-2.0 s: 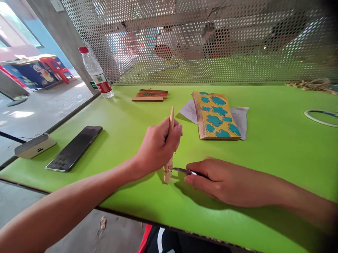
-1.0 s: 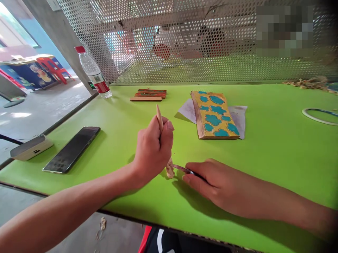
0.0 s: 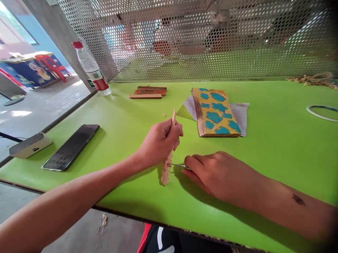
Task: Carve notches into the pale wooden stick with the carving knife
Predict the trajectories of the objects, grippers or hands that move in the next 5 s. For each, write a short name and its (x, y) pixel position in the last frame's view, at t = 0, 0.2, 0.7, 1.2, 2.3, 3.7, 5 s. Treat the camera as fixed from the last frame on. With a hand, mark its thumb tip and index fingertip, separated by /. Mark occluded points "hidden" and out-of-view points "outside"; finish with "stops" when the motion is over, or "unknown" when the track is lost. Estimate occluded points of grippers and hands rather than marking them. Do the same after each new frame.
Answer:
left hand: (182, 125)/(179, 138) (181, 126)/(179, 138) (186, 128)/(183, 140) (186, 131)/(183, 143) (186, 130)/(182, 142) (187, 129)/(183, 141) (189, 122)/(177, 135)

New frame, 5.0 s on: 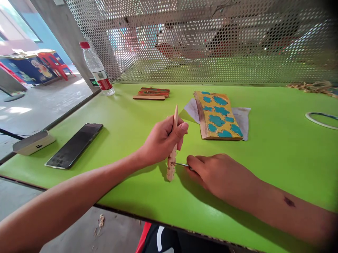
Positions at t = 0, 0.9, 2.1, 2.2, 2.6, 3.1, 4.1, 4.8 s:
pale wooden stick: (173, 145) (174, 145) (169, 139) (168, 138) (169, 137) (171, 140) (174, 155) (173, 155)
carving knife: (189, 167) (190, 169) (193, 168) (193, 166) (195, 161) (192, 169) (188, 168) (187, 167)
left hand: (195, 124)/(182, 136) (190, 124)/(184, 137) (174, 118)/(173, 130) (171, 117)/(170, 128) (173, 117)/(171, 128) (179, 117)/(176, 131) (190, 131)/(185, 143) (188, 130)/(185, 143)
right hand: (190, 168)/(194, 173) (189, 171)/(197, 179) (184, 174)/(199, 187) (185, 169)/(199, 184) (186, 166)/(202, 181) (190, 171)/(201, 181) (194, 168)/(197, 173) (200, 167)/(196, 173)

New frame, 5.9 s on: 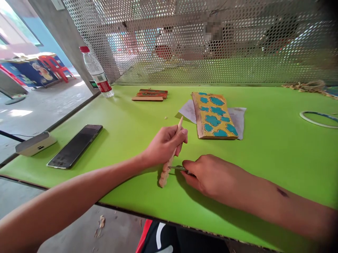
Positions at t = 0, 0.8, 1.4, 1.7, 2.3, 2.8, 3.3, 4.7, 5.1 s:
carving knife: (185, 169) (183, 169) (184, 171) (185, 168) (185, 169) (187, 172) (189, 172) (188, 176) (188, 177)
left hand: (193, 129)/(185, 143) (191, 128)/(182, 143) (193, 128)/(183, 144) (193, 131)/(178, 143) (193, 130)/(178, 142) (192, 132)/(180, 143) (182, 128)/(177, 140) (183, 130)/(179, 142) (188, 130)/(180, 143)
right hand: (186, 172)/(194, 181) (194, 171)/(190, 177) (185, 174)/(193, 182) (193, 170)/(192, 176) (194, 170)/(192, 176) (189, 173)/(193, 180) (193, 175)/(195, 181) (188, 181)/(197, 195) (186, 184)/(203, 195)

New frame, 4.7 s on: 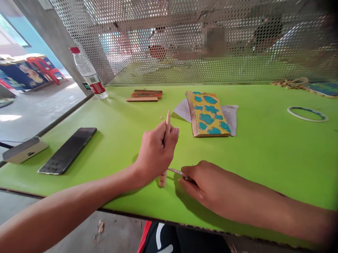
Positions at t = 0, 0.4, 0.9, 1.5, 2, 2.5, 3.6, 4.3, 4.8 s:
left hand: (178, 129)/(173, 142) (181, 129)/(175, 142) (182, 127)/(176, 140) (189, 131)/(179, 142) (188, 129)/(178, 142) (186, 128)/(176, 142) (183, 128)/(176, 142) (187, 128)/(177, 142) (180, 129)/(175, 141)
right hand: (184, 180)/(193, 193) (182, 183)/(198, 192) (183, 180)/(200, 190) (190, 171)/(191, 177) (187, 172)/(195, 181) (190, 172)/(189, 177) (194, 174)/(190, 179) (187, 172)/(194, 181) (195, 170)/(192, 176)

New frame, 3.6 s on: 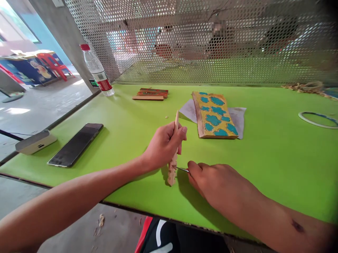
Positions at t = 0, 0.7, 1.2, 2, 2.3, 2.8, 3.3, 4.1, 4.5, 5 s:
pale wooden stick: (174, 150) (176, 150) (174, 150) (177, 151) (175, 150) (174, 149) (174, 150) (173, 149) (174, 150) (174, 141)
carving knife: (187, 171) (190, 170) (188, 168) (192, 172) (190, 173) (191, 172) (191, 172) (190, 172) (191, 171) (197, 165)
left hand: (191, 127)/(183, 141) (195, 128)/(184, 141) (187, 128)/(181, 141) (196, 129)/(186, 142) (189, 129)/(182, 141) (186, 127)/(180, 141) (188, 128)/(182, 141) (185, 127)/(180, 141) (189, 127)/(182, 142) (182, 121)/(176, 135)
right hand: (198, 174)/(194, 179) (191, 172)/(198, 181) (200, 170)/(196, 176) (194, 175)/(204, 185) (193, 174)/(198, 181) (193, 173)/(199, 182) (194, 175)/(203, 183) (193, 174)/(198, 181) (194, 176)/(205, 184) (198, 168)/(208, 177)

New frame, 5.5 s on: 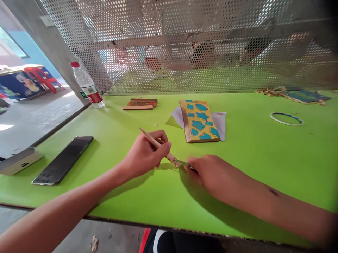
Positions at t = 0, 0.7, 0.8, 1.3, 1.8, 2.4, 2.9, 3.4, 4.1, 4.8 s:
left hand: (172, 147)/(166, 152) (170, 151)/(175, 152) (170, 151)/(174, 153) (169, 150)/(174, 152) (169, 150)/(173, 153) (169, 150)/(173, 152) (170, 149)/(173, 151) (169, 147)/(172, 151) (170, 146)/(171, 149) (167, 145)/(168, 141)
right hand: (191, 168)/(198, 178) (188, 171)/(203, 178) (190, 171)/(203, 180) (190, 171)/(201, 182) (190, 172)/(203, 181) (188, 173)/(202, 181) (187, 171)/(201, 179) (187, 167)/(200, 178) (187, 168)/(199, 179) (183, 172)/(191, 178)

